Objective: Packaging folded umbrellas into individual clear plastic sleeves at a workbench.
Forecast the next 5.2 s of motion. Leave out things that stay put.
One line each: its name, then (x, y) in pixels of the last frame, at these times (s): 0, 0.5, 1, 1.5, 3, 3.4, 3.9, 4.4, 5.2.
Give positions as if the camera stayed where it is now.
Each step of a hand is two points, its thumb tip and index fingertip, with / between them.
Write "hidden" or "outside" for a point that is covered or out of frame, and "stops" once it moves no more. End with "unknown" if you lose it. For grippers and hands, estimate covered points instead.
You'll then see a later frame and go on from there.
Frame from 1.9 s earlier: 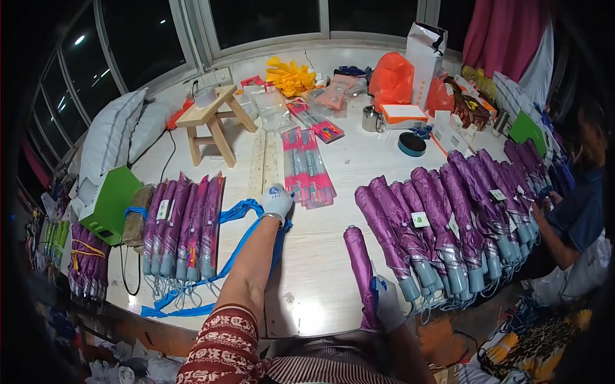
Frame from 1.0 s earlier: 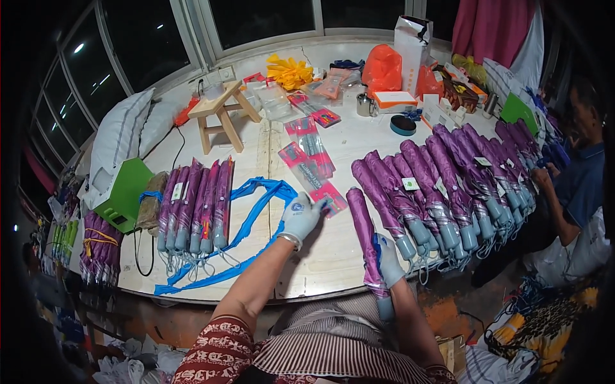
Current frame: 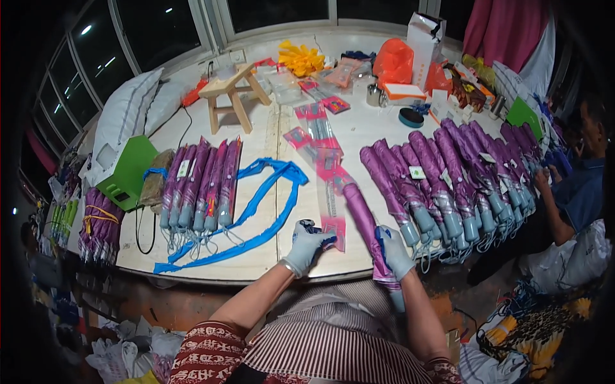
folded purple umbrella: (372, 242) (372, 259) (372, 252) (371, 259) (345, 221) (317, 215) (241, 166) (202, 181) (207, 183)
folded purple umbrella: (389, 195) (389, 195) (389, 195) (389, 195) (389, 195) (389, 195) (389, 195) (385, 194) (359, 217)
clear plastic sleeve with pink ends: (332, 211) (319, 195) (314, 198) (312, 207) (339, 197) (309, 205) (239, 153) (204, 174) (209, 175)
left hand: (331, 233)/(326, 234) (323, 211)/(329, 214) (319, 197)/(326, 199) (343, 202)/(346, 203) (347, 234)/(362, 234) (266, 194)/(298, 171) (248, 191)/(230, 187) (213, 202)/(205, 190) (342, 178)/(348, 185)
right hand: (378, 231)/(373, 240) (381, 255)/(377, 260) (380, 263)/(383, 259) (377, 264)/(374, 264) (348, 271)/(360, 270) (368, 276)/(367, 271) (361, 247)/(363, 228) (375, 235)/(381, 220) (381, 284)/(391, 274)

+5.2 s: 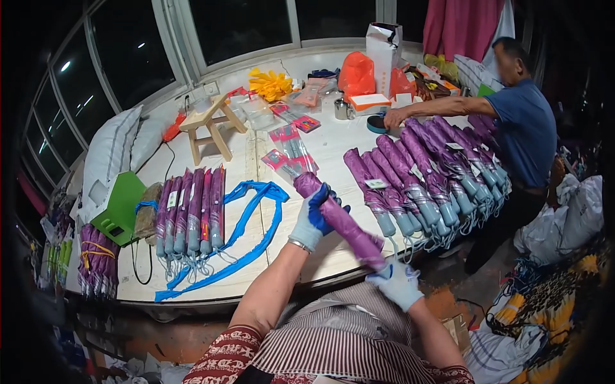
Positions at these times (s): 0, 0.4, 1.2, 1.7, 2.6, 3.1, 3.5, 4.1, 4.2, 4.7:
folded purple umbrella: (341, 223) (345, 264) (330, 269) (332, 270) (369, 257) (367, 258) (353, 267) (356, 251) (355, 251) (356, 260)
clear plastic sleeve with pink ends: (287, 170) (287, 170) (287, 170) (287, 170) (304, 187) (310, 209) (314, 218) (312, 199) (310, 196) (325, 197)
left hand: (318, 188)/(325, 193) (323, 220)/(327, 217) (312, 222)/(319, 222) (312, 228)/(319, 232) (313, 207)/(302, 216) (301, 225)/(299, 228) (314, 253)/(314, 257) (311, 199)/(322, 198) (314, 199)/(325, 198) (340, 247)/(356, 241)
right hand: (371, 281)/(380, 270) (363, 242)/(334, 258) (353, 261)/(348, 258) (343, 263)/(335, 257) (381, 255)/(374, 261) (368, 248)/(371, 255) (362, 269)/(367, 270) (369, 269)/(371, 266) (368, 269)/(372, 266) (363, 264)/(356, 269)

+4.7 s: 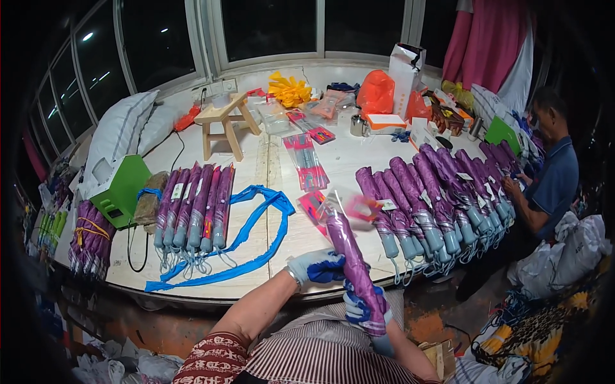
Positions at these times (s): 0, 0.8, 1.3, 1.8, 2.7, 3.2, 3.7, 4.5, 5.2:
folded purple umbrella: (357, 276) (338, 240) (216, 195) (215, 200) stops
folded purple umbrella: (378, 213) (378, 213) (379, 213) (352, 221) (344, 275) (358, 277) (375, 279) (370, 275) (367, 286)
clear plastic sleeve with pink ends: (336, 211) (331, 227) (217, 186) (216, 193) stops
clear plastic sleeve with pink ends: (317, 211) (317, 211) (317, 211) (317, 211) (317, 211) (317, 211) (318, 228) (330, 217) (331, 223)
left hand: (344, 261)/(360, 257) (359, 265)/(362, 262) (232, 217)/(214, 205) (290, 215)/(291, 214) (340, 226)/(344, 236) (336, 233)/(342, 250) (331, 252)/(321, 255) (324, 221)/(338, 221) (344, 229)/(354, 238)
right hand: (364, 281)/(356, 285) (352, 282)/(370, 256) (381, 253)/(398, 239) (378, 271)/(386, 269) (346, 266)/(350, 260) (362, 275)/(356, 286) (383, 281)/(378, 286) (376, 291)/(381, 290) (369, 283)/(363, 289)

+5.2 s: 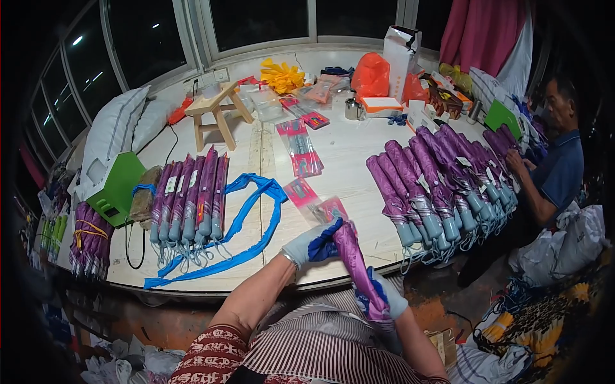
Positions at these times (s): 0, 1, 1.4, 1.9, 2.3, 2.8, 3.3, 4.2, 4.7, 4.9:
folded purple umbrella: (363, 276) (367, 261) (355, 267) (364, 266) (365, 262) (365, 263) (367, 266) (370, 272) (386, 270) (388, 265)
clear plastic sleeve with pink ends: (325, 211) (323, 218) (315, 230) (314, 222) (327, 224) (331, 213) (333, 208) (354, 209) (382, 202) (388, 209)
clear plastic sleeve with pink ends: (309, 202) (309, 202) (309, 202) (309, 202) (309, 202) (309, 202) (309, 202) (309, 202) (336, 204) (337, 195)
left hand: (338, 217)/(349, 226) (320, 227)/(326, 232) (315, 247)/(323, 256) (311, 227)/(322, 230) (311, 211)/(322, 216) (320, 209)/(327, 212) (338, 213)/(342, 218) (344, 226)/(352, 218) (351, 222)/(344, 204) (353, 195)/(357, 192)
right hand: (365, 273)/(360, 279) (378, 267)/(368, 274) (360, 270)/(364, 271) (367, 275)/(371, 276) (372, 279)/(377, 276) (372, 282)/(377, 278) (373, 273)/(370, 272) (375, 269)/(367, 277) (387, 271)/(381, 275) (393, 266)/(389, 269)

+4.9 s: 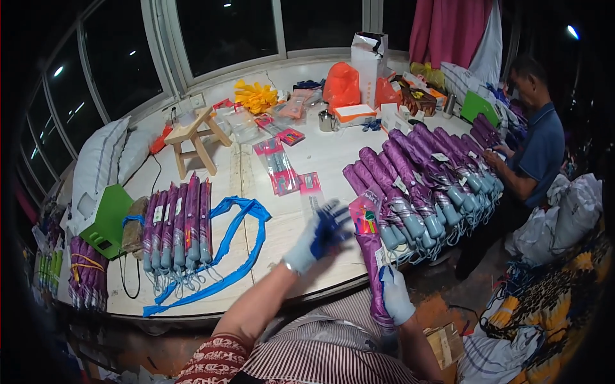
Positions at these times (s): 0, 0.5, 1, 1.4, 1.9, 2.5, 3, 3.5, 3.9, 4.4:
folded purple umbrella: (374, 269) (350, 288) (345, 278) (342, 282) (334, 271) (311, 223) (302, 243) (280, 221) (189, 215) (209, 218)
clear plastic sleeve with pink ends: (365, 214) (341, 239) (319, 228) (318, 233) (307, 212) (305, 213) (293, 234) (275, 212) (188, 206) (208, 211)
left hand: (330, 205)/(335, 201) (325, 246)/(341, 234) (326, 234)/(339, 233) (323, 238)/(336, 239) (325, 238)/(336, 237) (316, 238)/(329, 229) (257, 237)/(292, 200) (311, 248)/(310, 247) (199, 230)/(185, 221) (227, 238)/(221, 233)
right hand: (379, 269)/(375, 273) (357, 277)/(345, 281) (352, 276)/(346, 279) (352, 280)/(348, 284) (341, 274)/(345, 276) (334, 278)/(351, 266) (353, 278)/(354, 269) (350, 247)/(344, 240) (363, 249)/(356, 248) (357, 260)/(350, 260)

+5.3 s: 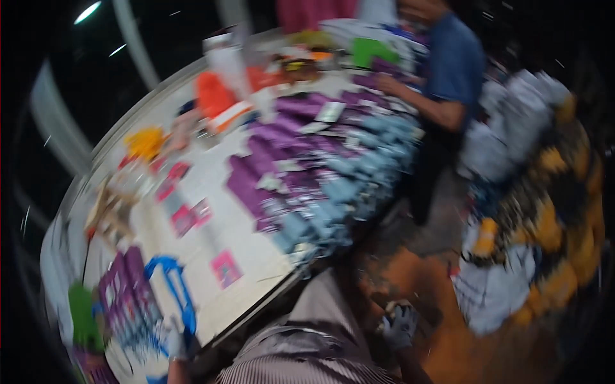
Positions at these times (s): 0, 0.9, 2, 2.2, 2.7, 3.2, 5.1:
folded purple umbrella: (258, 213) (258, 213) (258, 213) (258, 213) (258, 213) (258, 213) (280, 283)
worn wooden plank stool: (415, 317) (406, 328) (406, 325) (407, 324) (414, 322) (414, 322) hidden
left hand: (184, 322)/(173, 319) (282, 222)/(272, 214) (259, 249)/(253, 249) (250, 259)/(246, 261) (210, 309)/(196, 297) (239, 332)/(215, 300) (223, 257)/(229, 262)
right hand: (390, 318)/(398, 312) (380, 322)/(391, 311) (367, 317)/(374, 313) (367, 320)/(374, 318) (378, 321)/(384, 320) (377, 313)/(379, 313) (328, 311)/(323, 322)

